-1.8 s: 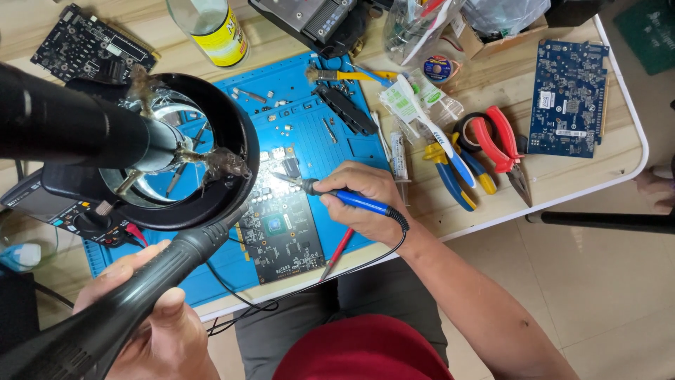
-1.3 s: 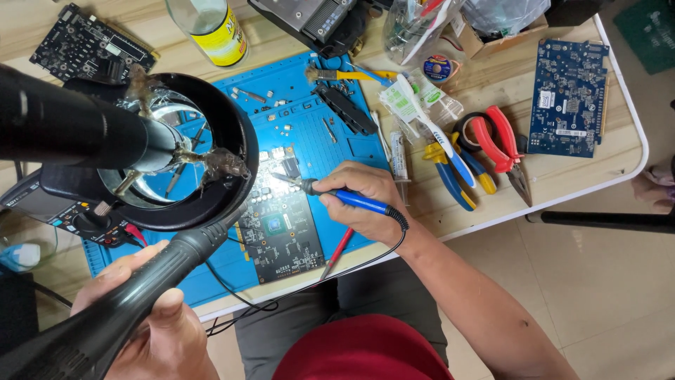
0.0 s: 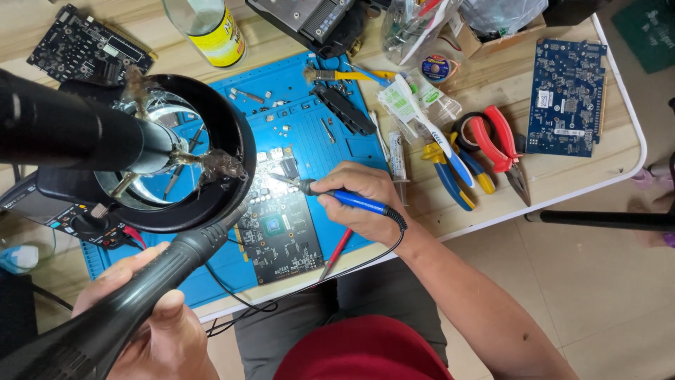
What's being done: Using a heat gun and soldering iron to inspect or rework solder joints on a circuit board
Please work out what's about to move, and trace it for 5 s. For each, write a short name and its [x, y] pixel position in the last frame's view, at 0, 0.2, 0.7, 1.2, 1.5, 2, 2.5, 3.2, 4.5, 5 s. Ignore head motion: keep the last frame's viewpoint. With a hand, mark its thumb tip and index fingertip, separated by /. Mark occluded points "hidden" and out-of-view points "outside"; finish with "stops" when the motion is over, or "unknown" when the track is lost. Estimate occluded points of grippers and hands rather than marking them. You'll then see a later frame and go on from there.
black heat gun: [113, 315] [113, 314] [114, 314] [122, 299] [142, 293] [153, 277] [154, 274] [160, 268] [155, 270] [151, 274]
left hand: [169, 291]/[130, 277] [167, 289]/[128, 276] [169, 290]/[129, 275] [189, 281]/[184, 271] [213, 261]/[195, 244] [220, 250]/[225, 242] [234, 228]/[195, 213] [225, 230]/[189, 226] [219, 241]/[188, 229] [218, 244]/[189, 229]

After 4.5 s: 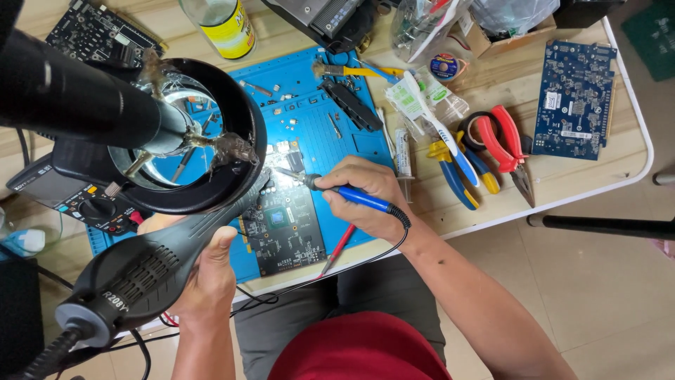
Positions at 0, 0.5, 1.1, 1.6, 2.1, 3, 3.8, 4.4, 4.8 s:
black heat gun: [161, 256] [158, 259] [156, 262] [159, 260] [158, 261] [159, 260] [152, 267] stops

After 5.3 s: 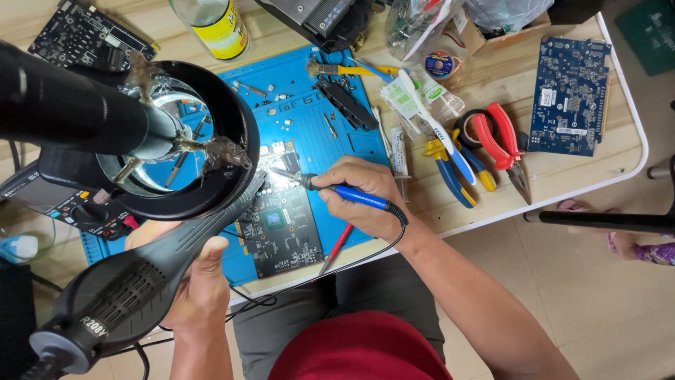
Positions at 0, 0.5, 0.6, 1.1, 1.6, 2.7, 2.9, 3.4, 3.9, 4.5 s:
black heat gun: [151, 270] [150, 271] [150, 271] [150, 271] [143, 279] [133, 292] [133, 291] [153, 271] [145, 278] [146, 277]
left hand: [217, 241]/[188, 221] [217, 242]/[191, 222] [216, 242]/[187, 223] [217, 240]/[188, 225] [215, 247]/[195, 224] [209, 257]/[194, 245] [210, 257]/[192, 243] [220, 244]/[202, 224] [217, 248]/[191, 224] [218, 245]/[196, 223]

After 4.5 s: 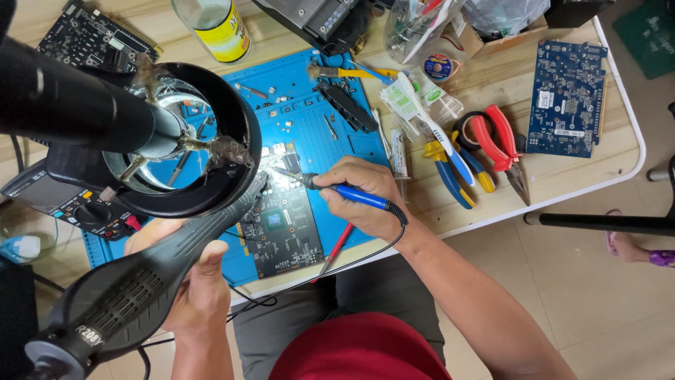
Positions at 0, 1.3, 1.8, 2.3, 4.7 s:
black heat gun: [149, 274] [149, 274] [149, 274] [147, 277] outside
left hand: [220, 244]/[199, 222] [219, 245]/[202, 222] [220, 245]/[201, 221] [219, 244]/[197, 222] outside

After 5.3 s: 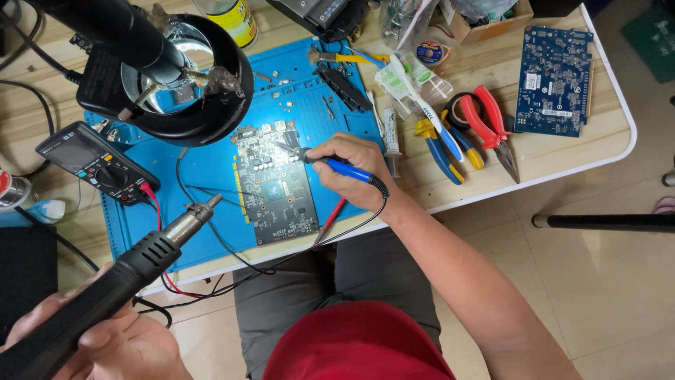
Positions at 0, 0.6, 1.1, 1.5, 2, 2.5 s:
black heat gun: [103, 293] [142, 277] [162, 250] [159, 246] [175, 220] [185, 212]
left hand: [78, 323]/[47, 301] [201, 253]/[153, 234] [225, 223]/[194, 197] [225, 218]/[199, 197] [230, 200]/[194, 178] [233, 196]/[202, 172]

